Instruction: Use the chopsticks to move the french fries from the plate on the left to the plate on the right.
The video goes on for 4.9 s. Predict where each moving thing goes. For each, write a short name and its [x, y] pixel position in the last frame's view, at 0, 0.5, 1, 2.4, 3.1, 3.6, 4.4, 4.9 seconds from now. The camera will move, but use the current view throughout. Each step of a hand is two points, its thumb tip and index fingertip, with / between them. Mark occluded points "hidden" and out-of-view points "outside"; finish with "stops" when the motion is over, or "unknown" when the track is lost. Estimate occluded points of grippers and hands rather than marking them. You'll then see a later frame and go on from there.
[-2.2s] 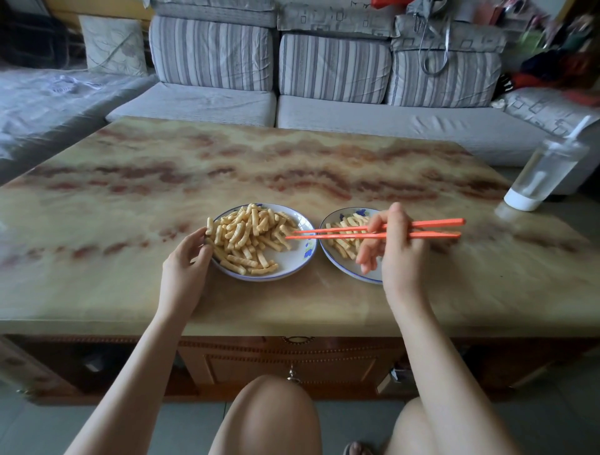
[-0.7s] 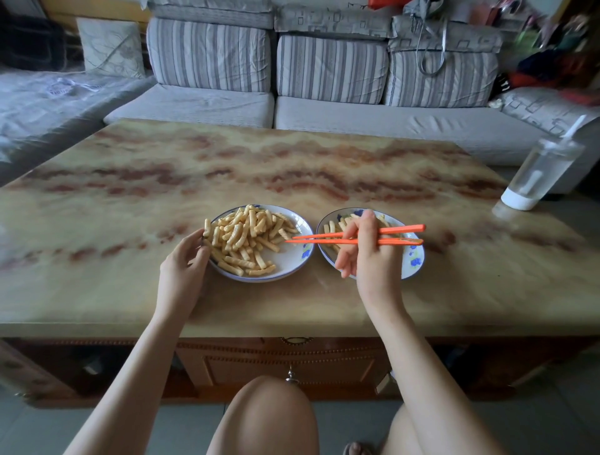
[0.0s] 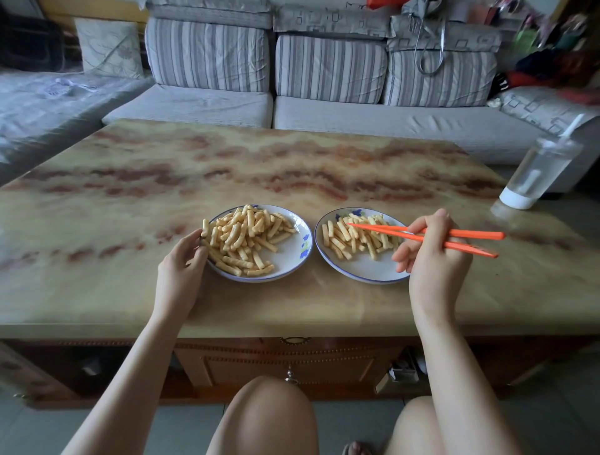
pair of orange chopsticks: [425, 235] [341, 244] [335, 247] [321, 215] [267, 203] [266, 209] [295, 207] [416, 217]
french fry: [205, 227] [205, 227] [205, 227] [205, 227] [205, 227] [206, 225] [221, 216] [319, 209]
right hand: [444, 212]/[412, 233] [354, 214]/[333, 246] [347, 216]/[327, 251] [344, 185]/[314, 214] [279, 171]/[259, 205] [276, 180]/[257, 210] [314, 177]/[290, 207] [440, 195]/[407, 216]

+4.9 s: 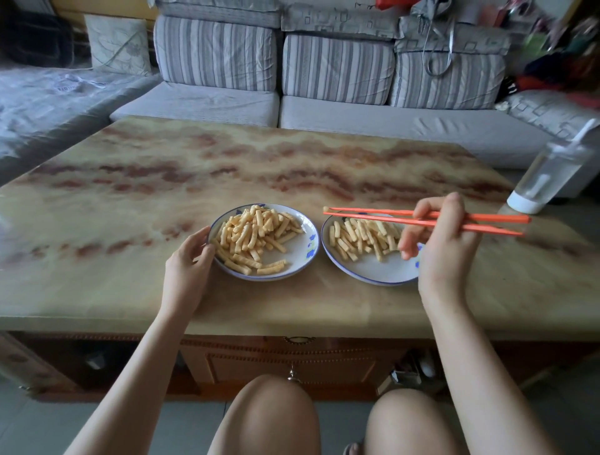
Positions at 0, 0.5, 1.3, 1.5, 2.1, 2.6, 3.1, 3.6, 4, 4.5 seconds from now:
pair of orange chopsticks: [426, 219] [419, 232] [319, 237] [332, 238] [408, 223] [427, 227] [326, 227] [339, 233] [389, 221] [447, 231]
french fry: hidden hidden [245, 262] [255, 262] [313, 225] [343, 231] hidden hidden hidden hidden
french fry: hidden hidden hidden hidden hidden hidden hidden [271, 240] [304, 221] [371, 229]
right hand: [451, 197]/[417, 218] [437, 207]/[407, 231] [330, 205]/[310, 238] [348, 206]/[327, 239] [429, 196]/[400, 221] [446, 203]/[415, 225] [336, 199]/[315, 228] [354, 203]/[330, 235] [409, 195]/[381, 222] [468, 208]/[436, 230]

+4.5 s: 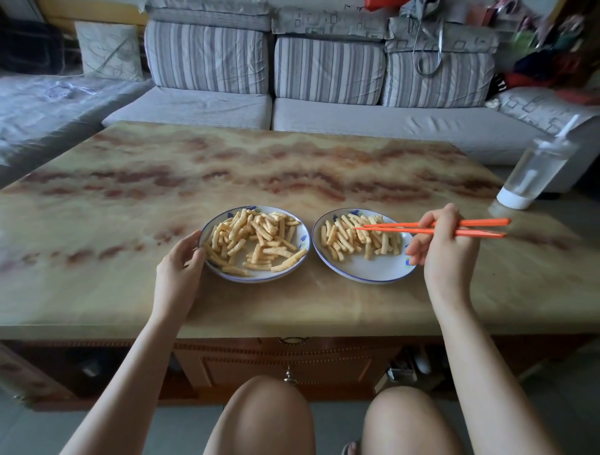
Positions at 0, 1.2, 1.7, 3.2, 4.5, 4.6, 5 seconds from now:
pair of orange chopsticks: [433, 228] [329, 210] [331, 216] [347, 229] [372, 224] [354, 231] [344, 235]
right hand: [452, 206]/[422, 228] [341, 184]/[321, 213] [348, 190]/[324, 220] [356, 202]/[336, 234] [387, 191]/[362, 224] [366, 199]/[344, 232] [354, 206]/[334, 238]

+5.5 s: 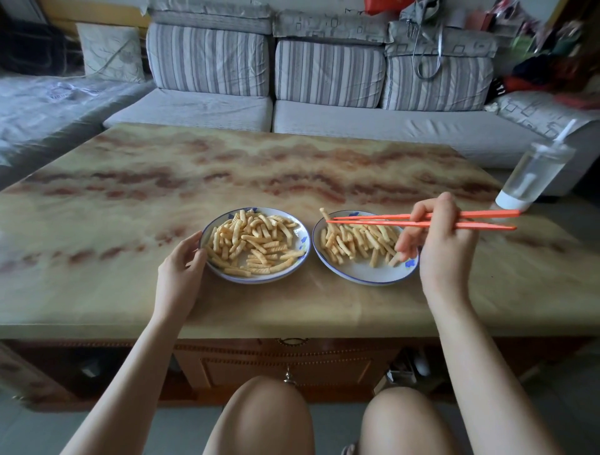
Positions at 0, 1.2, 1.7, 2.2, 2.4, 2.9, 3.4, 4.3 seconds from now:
pair of orange chopsticks: [424, 220] [322, 231] [352, 230] [424, 225] [400, 220] [348, 236] [414, 221] [355, 239]
french fry: hidden [266, 241] [276, 236] [349, 224] hidden hidden hidden hidden
french fry: hidden hidden [283, 251] [283, 251] [283, 251] [284, 250] [344, 218] hidden
right hand: [445, 196]/[415, 222] [330, 203]/[314, 233] [366, 201]/[343, 232] [442, 202]/[412, 224] [417, 193]/[389, 220] [357, 206]/[339, 239] [432, 198]/[404, 222] [364, 211]/[346, 243]

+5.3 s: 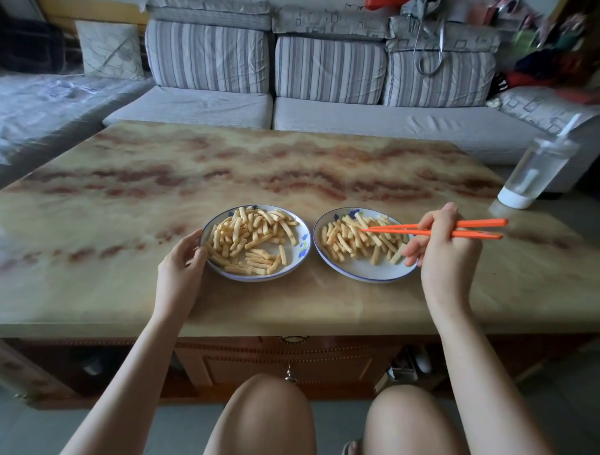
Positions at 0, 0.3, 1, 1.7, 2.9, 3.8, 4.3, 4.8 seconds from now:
pair of orange chopsticks: [434, 230] [431, 234] [345, 243] [409, 229] [346, 242] [422, 238] [326, 249] [366, 244]
french fry: [282, 254] [282, 254] [284, 254] [337, 215] hidden hidden hidden hidden
french fry: [274, 265] [274, 265] [274, 265] [274, 265] [264, 268] [353, 216] hidden hidden
french fry: hidden hidden hidden hidden hidden [260, 251] [259, 250] [279, 234]
right hand: [454, 203]/[422, 227] [450, 210]/[419, 232] [352, 214]/[334, 248] [431, 208]/[401, 227] [362, 211]/[341, 243] [445, 218]/[413, 234] [337, 221]/[318, 250] [387, 218]/[358, 246]

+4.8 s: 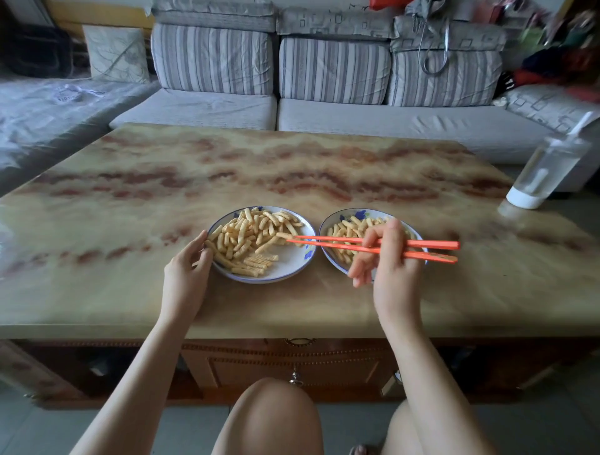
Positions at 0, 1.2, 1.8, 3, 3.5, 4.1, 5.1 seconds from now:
pair of orange chopsticks: [373, 246] [340, 246] [372, 241] [333, 253] [368, 247] [416, 243] [369, 244]
french fry: [266, 245] [266, 245] [289, 218] hidden hidden hidden hidden
french fry: hidden hidden hidden [256, 256] [285, 236] [344, 224] hidden
french fry: hidden hidden hidden hidden [258, 261] [258, 261] [285, 231]
right hand: [395, 218]/[365, 247] [350, 217]/[327, 245] [393, 217]/[363, 242] [347, 227]/[325, 255] [387, 222]/[360, 250] [436, 223]/[405, 240] [390, 220]/[361, 245]

